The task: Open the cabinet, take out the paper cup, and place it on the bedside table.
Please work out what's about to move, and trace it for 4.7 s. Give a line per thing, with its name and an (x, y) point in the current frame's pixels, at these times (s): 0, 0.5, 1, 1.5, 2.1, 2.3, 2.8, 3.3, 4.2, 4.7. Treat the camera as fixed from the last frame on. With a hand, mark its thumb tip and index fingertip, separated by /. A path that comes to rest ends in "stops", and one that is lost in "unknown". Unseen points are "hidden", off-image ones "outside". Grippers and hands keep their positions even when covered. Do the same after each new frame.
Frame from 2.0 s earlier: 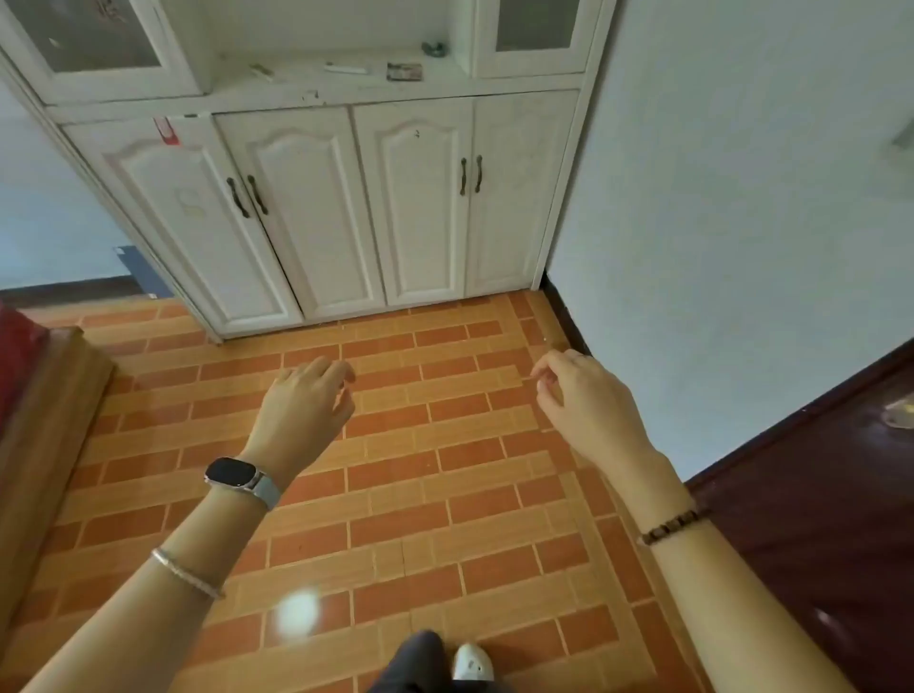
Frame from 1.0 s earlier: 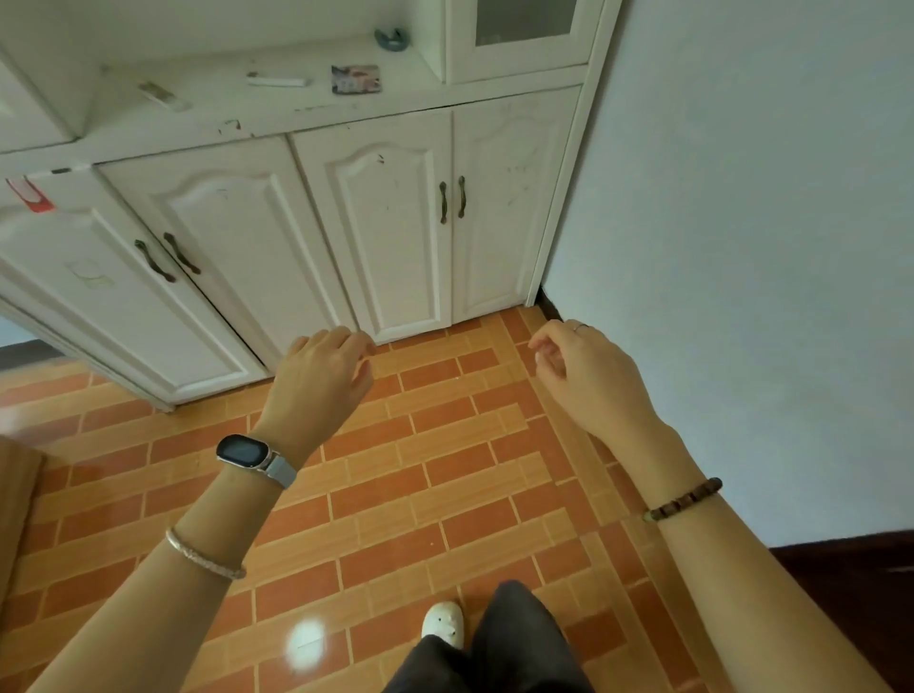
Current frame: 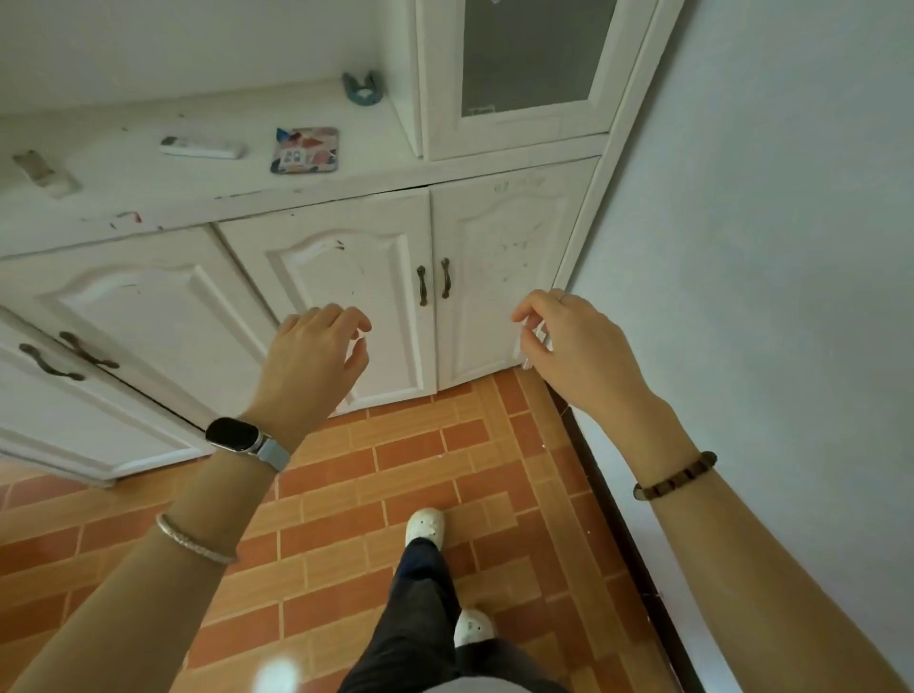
white glass-paneled cabinet door with stickers: (531, 69) (531, 69) (531, 69) (531, 69) outside outside outside outside outside outside
left hand: (356, 338)/(362, 329) (384, 166)/(391, 157) outside outside outside outside outside outside outside outside
right hand: (529, 323)/(519, 314) (519, 172)/(516, 164) outside outside outside outside outside outside outside outside

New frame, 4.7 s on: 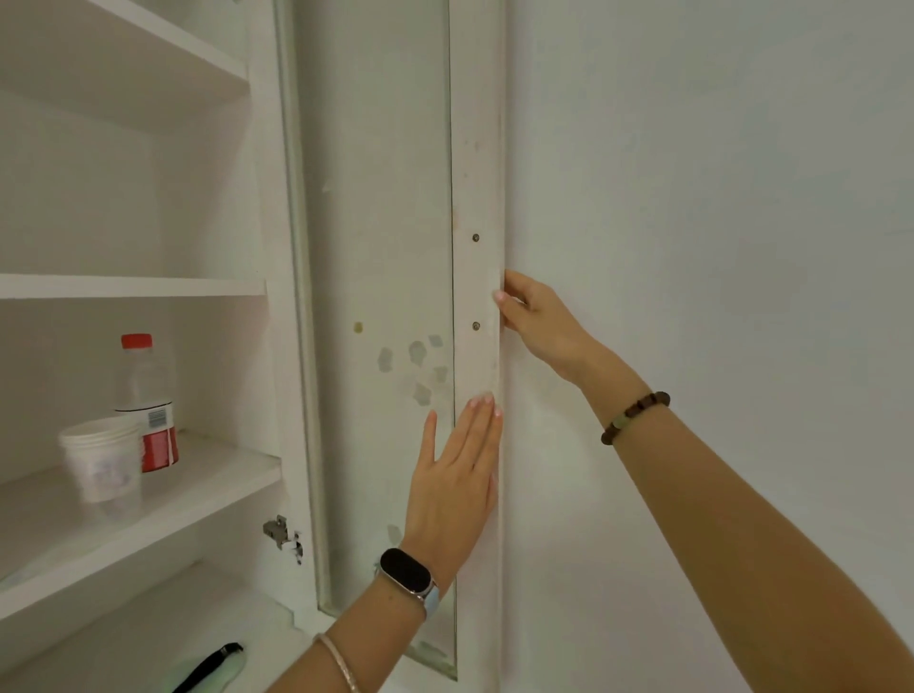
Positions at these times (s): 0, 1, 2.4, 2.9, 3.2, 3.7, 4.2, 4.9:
white glass-paneled cabinet door with stickers: (400, 321) (363, 372) (363, 372) (363, 372) (363, 372) (363, 372) hidden hidden
stack of white paper cups: (106, 467) (106, 467) (105, 455) (92, 445) (50, 482) outside hidden hidden
left hand: (483, 466)/(487, 406) (141, 621)/(155, 591) (104, 536)/(84, 506) (112, 534)/(78, 490) (68, 603)/(19, 542) outside unknown
right hand: (497, 291)/(478, 280) (286, 507)/(275, 490) (81, 472)/(133, 417) (66, 469)/(116, 411) (19, 516)/(80, 437) outside unknown

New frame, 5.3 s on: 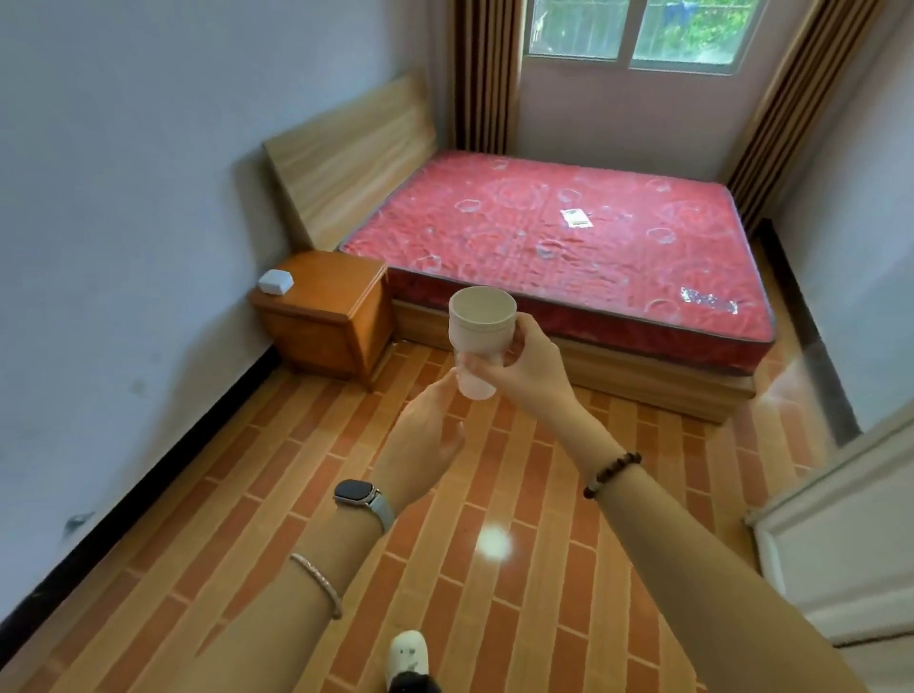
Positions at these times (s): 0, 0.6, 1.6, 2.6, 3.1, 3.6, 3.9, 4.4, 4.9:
stack of white paper cups: (481, 337) (339, 257) (337, 184) (319, 168) (309, 170) (306, 213) (307, 231) (308, 243) (306, 242)
left hand: (459, 420)/(457, 365) (325, 320)/(322, 281) (333, 217)/(327, 195) (321, 190)/(315, 179) (318, 182)/(305, 171) (313, 220)/(300, 210) (313, 242)/(302, 233) (314, 250)/(302, 243) (312, 248)/(302, 241)
right hand: (462, 360)/(494, 319) (320, 268)/(346, 239) (329, 185)/(340, 168) (313, 166)/(318, 156) (309, 168)/(308, 160) (307, 213)/(304, 204) (306, 232)/(306, 224) (312, 246)/(308, 233) (311, 244)/(307, 233)

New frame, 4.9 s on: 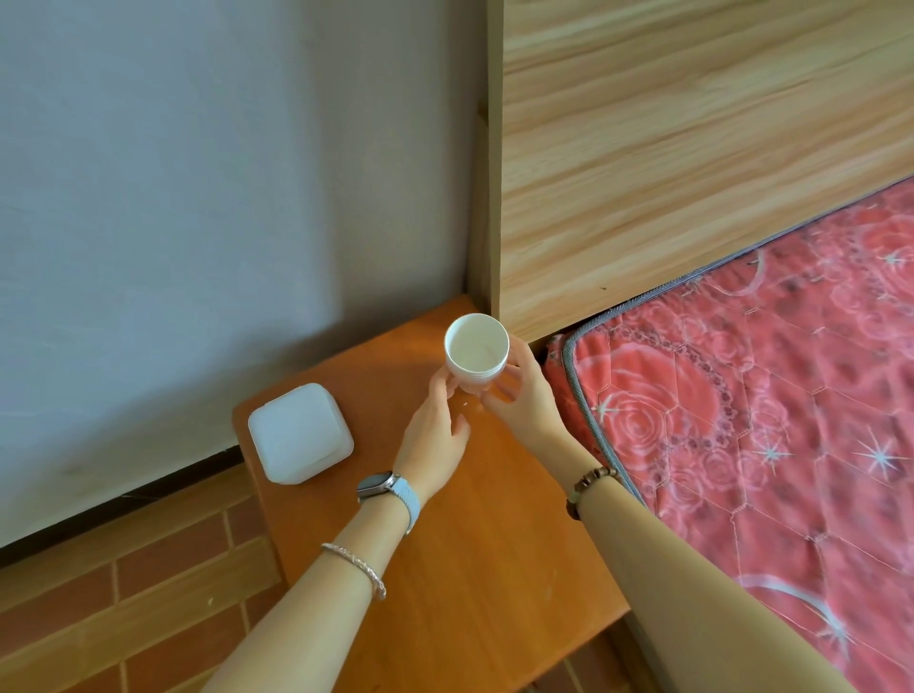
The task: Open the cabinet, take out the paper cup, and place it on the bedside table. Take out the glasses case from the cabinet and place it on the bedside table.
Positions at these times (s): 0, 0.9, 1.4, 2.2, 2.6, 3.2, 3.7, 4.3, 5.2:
left hand: (464, 411)/(454, 366) (422, 527)/(416, 455) outside/(442, 665) unknown
right hand: (473, 389)/(491, 336) (793, 498)/(737, 441) unknown

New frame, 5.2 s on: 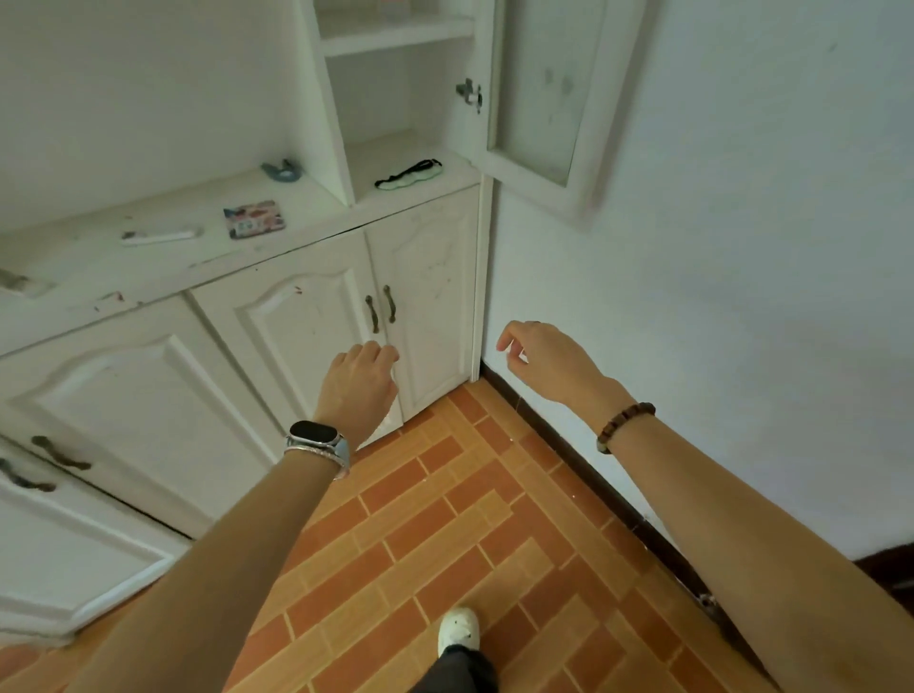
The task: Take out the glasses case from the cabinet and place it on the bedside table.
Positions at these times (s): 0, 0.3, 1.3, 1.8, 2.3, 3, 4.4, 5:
green cloud-shaped eye mask with black strap: (408, 176) (408, 176) (408, 176) (408, 176) (410, 170) (409, 164) (357, 369) outside
left hand: (381, 374)/(390, 359) (387, 301)/(394, 289) (398, 189)/(403, 180) (389, 162)/(391, 151) (386, 193)/(382, 186) (375, 189)/(379, 175) (339, 398)/(335, 412) outside
right hand: (514, 350)/(503, 347) (500, 289)/(493, 286) (465, 185)/(459, 184) (444, 149)/(439, 140) (435, 158)/(427, 150) (428, 133)/(427, 136) (361, 326)/(359, 321) (239, 607)/(241, 587)

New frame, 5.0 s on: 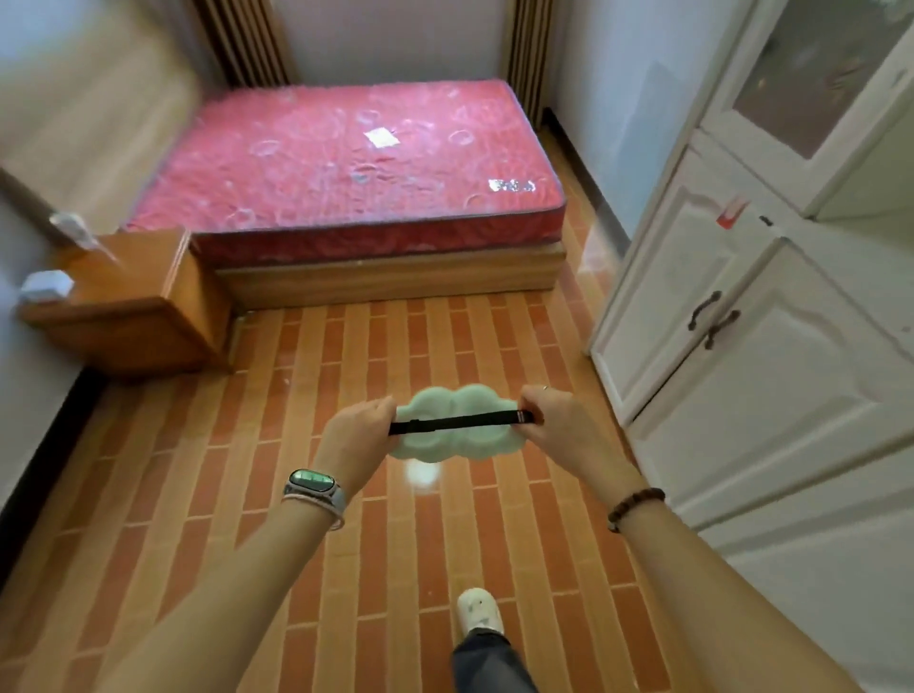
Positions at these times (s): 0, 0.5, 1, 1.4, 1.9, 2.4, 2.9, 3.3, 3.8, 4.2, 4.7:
green cloud-shaped eye mask with black strap: (458, 423) (344, 336) (227, 281) (165, 227) (120, 171) (88, 159) (27, 143) (33, 152) (34, 194) (64, 246) (81, 261)
left hand: (385, 433)/(382, 434) (286, 382)/(282, 368) (184, 316)/(176, 307) (127, 258)/(120, 251) (92, 202)/(85, 195) (70, 185)/(62, 184) (11, 168)/(3, 165) (21, 172)/(15, 171) (36, 217)/(34, 216) (68, 265)/(64, 265) (86, 281)/(74, 282)
right hand: (516, 421)/(527, 422) (391, 320)/(398, 315) (269, 264)/(274, 257) (206, 214)/(208, 206) (154, 155)/(154, 147) (120, 142)/(117, 133) (56, 127)/(52, 121) (59, 135)/(54, 132) (48, 176)/(42, 171) (76, 227)/(70, 227) (88, 243)/(79, 245)

